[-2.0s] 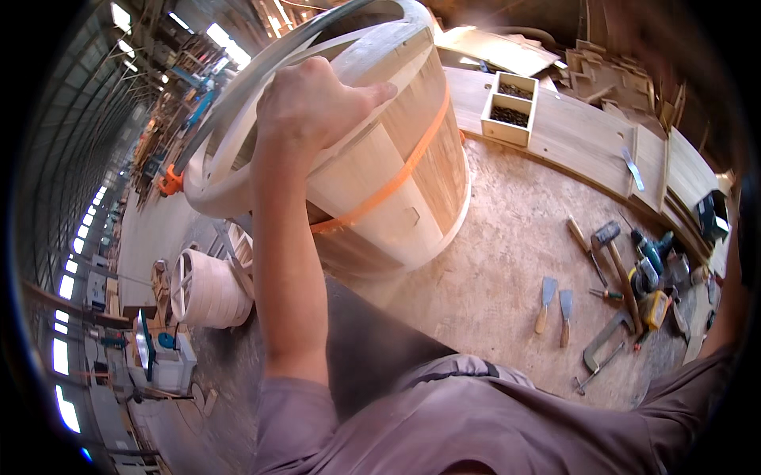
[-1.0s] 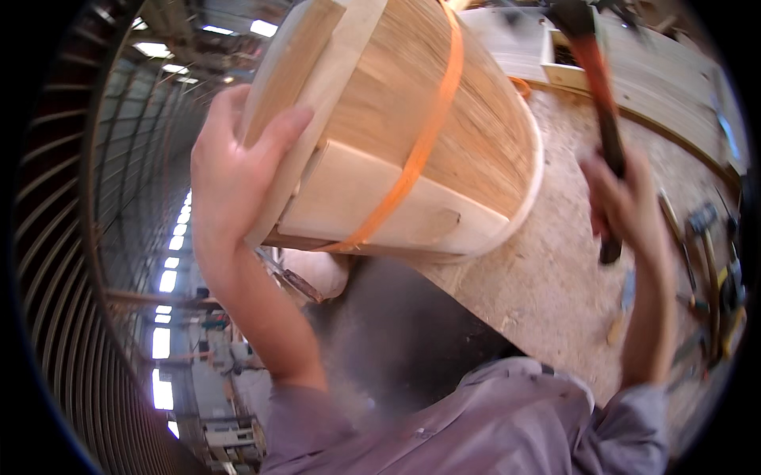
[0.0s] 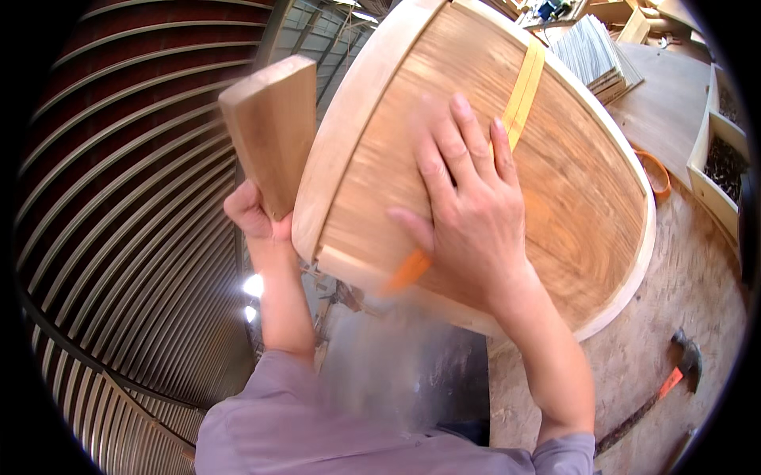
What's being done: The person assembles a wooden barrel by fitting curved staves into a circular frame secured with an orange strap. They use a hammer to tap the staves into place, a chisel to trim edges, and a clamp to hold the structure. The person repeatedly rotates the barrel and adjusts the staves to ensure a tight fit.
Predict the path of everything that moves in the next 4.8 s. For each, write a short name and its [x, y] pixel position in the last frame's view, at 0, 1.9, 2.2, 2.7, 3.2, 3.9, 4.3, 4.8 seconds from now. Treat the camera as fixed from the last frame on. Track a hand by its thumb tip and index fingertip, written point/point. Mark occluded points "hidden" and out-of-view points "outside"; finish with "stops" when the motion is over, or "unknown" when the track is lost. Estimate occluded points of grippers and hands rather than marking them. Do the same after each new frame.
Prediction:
wooden barrel with orange strap: [476, 172] [467, 262] [448, 288] [406, 273] [396, 268] [386, 272] [392, 270] [380, 285]
rectangular wooden block: [274, 131] [556, 437] stops
putty knife with light wooden handle: hidden outside outside [259, 316] [206, 300] [243, 263] [239, 265] [264, 265]
left hand: [241, 185]/[263, 142] [386, 154]/[355, 117] [358, 226]/[324, 138] [379, 243]/[332, 126] [380, 246]/[328, 138] [372, 251]/[326, 137] [383, 245]/[327, 143] [369, 208]/[303, 119]
right hand: [401, 212]/[416, 123] outside [551, 452]/[564, 435] [462, 255]/[394, 215] [442, 234]/[353, 211] [481, 217]/[386, 203] [467, 219]/[372, 204] [471, 217]/[383, 202]

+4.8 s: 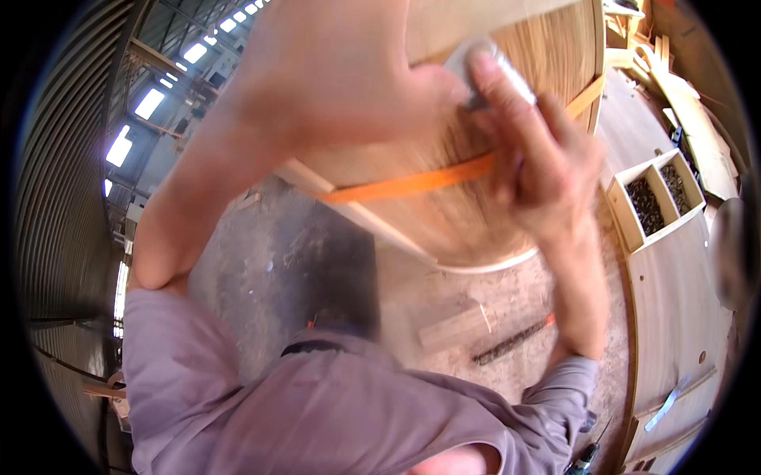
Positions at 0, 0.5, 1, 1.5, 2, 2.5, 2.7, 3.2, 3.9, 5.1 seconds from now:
wooden barrel with orange strap: [446, 142] [435, 143] [417, 149] [369, 123] [339, 117] [315, 145] [325, 163] [337, 208] [321, 236] [260, 147]
putty knife with light wooden handle: [493, 77] [496, 73] [508, 59] [547, 97] [572, 110] [346, 206] [346, 195] [354, 214] [339, 221] [358, 257]
left hand: [483, 66]/outside [456, 74]/outside [467, 55]/outside outside/[428, 7] [407, 88]/[429, 73] [264, 204]/[286, 136] [287, 197]/[280, 118] [300, 186]/[241, 118] [273, 172]/[230, 118] [315, 251]/[231, 139]
right hand: [515, 116]/[474, 64] [517, 95]/[471, 40] [514, 118]/[486, 68] [545, 119]/[541, 61] [558, 134]/[578, 85] [370, 231]/[337, 206] [381, 242]/[346, 203] [400, 250]/[330, 207] [383, 240]/[313, 204] [392, 284]/[317, 228]

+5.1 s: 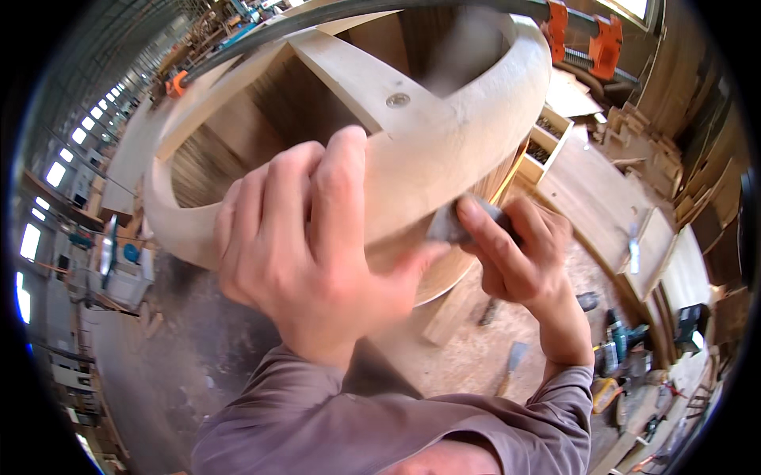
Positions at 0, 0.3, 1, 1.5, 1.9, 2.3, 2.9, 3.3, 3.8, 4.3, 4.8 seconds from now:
wooden barrel with orange strap: [363, 148] [372, 148] [353, 134] [354, 158] [338, 158] [315, 168] [340, 163] [362, 161] [355, 157] [347, 144] [364, 143]
claw hammer with orange and black handle: [489, 312] [489, 312] [489, 312] [489, 312] [489, 312] [489, 312] [532, 275] [531, 298] [601, 317] [560, 311] [694, 268]
putty knife with light wooden handle: [461, 222] [502, 252] [498, 252] [358, 177] [332, 215] [241, 198] [313, 198] [384, 176] [363, 194] [385, 205] hidden
left hand: [424, 239]/[348, 134] [496, 268]/[354, 131] [410, 199]/[365, 128] [383, 196]/[341, 113] [366, 200]/[315, 124] [362, 195]/[282, 112] [362, 194]/[310, 119] [406, 179]/[372, 62] [395, 178]/[391, 84] [391, 180]/[368, 93] [435, 184]/[401, 130]
right hand: [473, 240]/[450, 199] [504, 272]/[484, 213] [442, 238]/[460, 196] [405, 243]/[412, 222] [415, 265]/[450, 231] [468, 293]/[482, 276] [479, 309]/[493, 303] [504, 293]/[502, 297] [468, 280]/[477, 270] [446, 279]/[454, 275] [629, 295]/[623, 278]

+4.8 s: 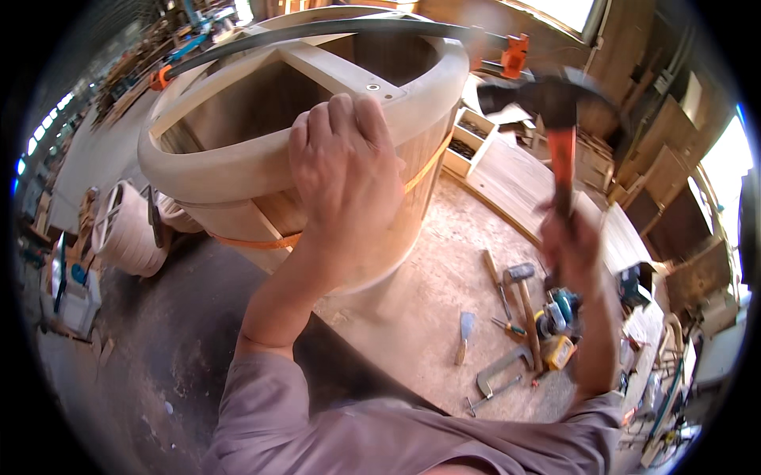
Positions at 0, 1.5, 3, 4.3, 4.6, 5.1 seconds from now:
wooden barrel with orange strap: [315, 142] [327, 154] [311, 167] [311, 174] [294, 176] [316, 164]
claw hammer with orange and black handle: [561, 148] [340, 47] [456, 395] hidden [283, 84] [238, 65]
rectangular wooden block: hidden hidden [374, 302] [170, 151] [156, 166] [173, 125]
left hand: [386, 148]/[370, 103] [427, 134]/[404, 104] [406, 305]/[393, 273] [177, 145]/[190, 87] [165, 163]/[190, 105] [173, 119]/[196, 79]
right hand: [547, 222]/[539, 211] [344, 125]/[361, 105] [433, 410]/[437, 413] [252, 257]/[315, 206] [175, 222]/[204, 199] [163, 179]/[173, 172]

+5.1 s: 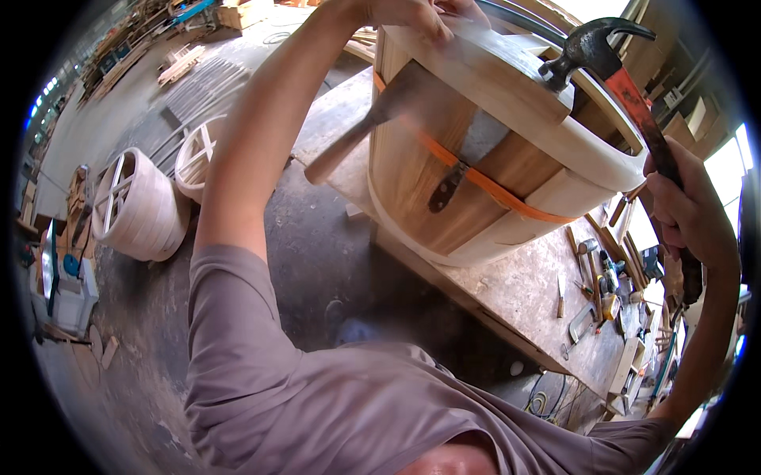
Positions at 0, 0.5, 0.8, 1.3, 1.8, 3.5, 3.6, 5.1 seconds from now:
claw hammer with orange and black handle: [630, 101] [714, 190] [615, 102] [591, 86] [620, 112] [622, 82] [635, 75] [652, 75]
rectangular wooden block: [499, 71] [522, 96] [521, 87] [512, 83] [521, 99] [503, 85] [502, 84] [309, 329]
left hand: [443, 52]/[484, 26] [443, 51]/[479, 32] [450, 52]/[479, 24] [454, 69]/[469, 31] [463, 82]/[484, 31] [431, 61]/[451, 4] [432, 61]/[449, 5] [329, 362]/[328, 349]
right hand: [654, 181]/[655, 178] [679, 96]/[679, 110] [641, 171]/[652, 145] [603, 161]/[612, 164] [631, 191]/[630, 181] [651, 155]/[659, 149] [662, 149]/[671, 150] [636, 101]/[641, 119]

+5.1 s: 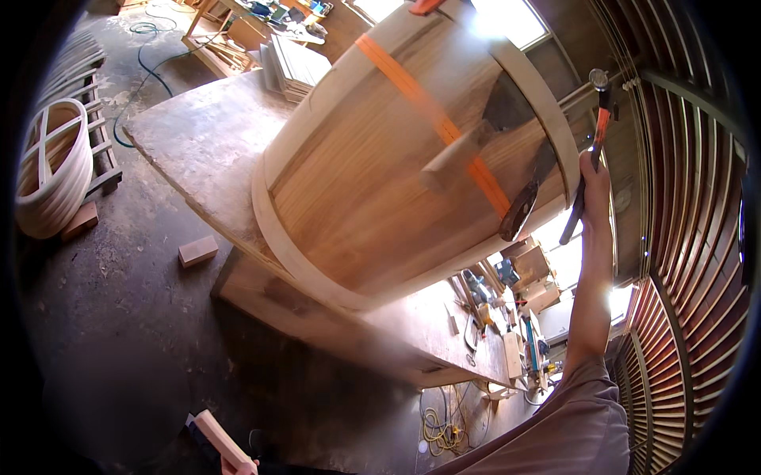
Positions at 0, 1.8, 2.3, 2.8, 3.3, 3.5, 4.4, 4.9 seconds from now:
wooden barrel with orange strap: [410, 160] [420, 203] [430, 175] [462, 167] [503, 168] [558, 184] [497, 216] [507, 205]
claw hammer with orange and black handle: [597, 137] [609, 149] [599, 144] [583, 142] [554, 118] [590, 123] [408, 347] [426, 335]
rectangular wooden block: [221, 437] hidden [225, 153] [225, 153] hidden hidden hidden hidden
putty knife with dark handle: [529, 192] [529, 192] [529, 192] [523, 160] [523, 156] hidden hidden hidden
right hand: [583, 151]/[576, 162] [595, 145]/[587, 155] [577, 144]/[574, 155] [561, 147]/[558, 164] [543, 146]/[535, 155] [570, 160]/[568, 161] [402, 357]/[402, 363] [424, 349]/[423, 352]

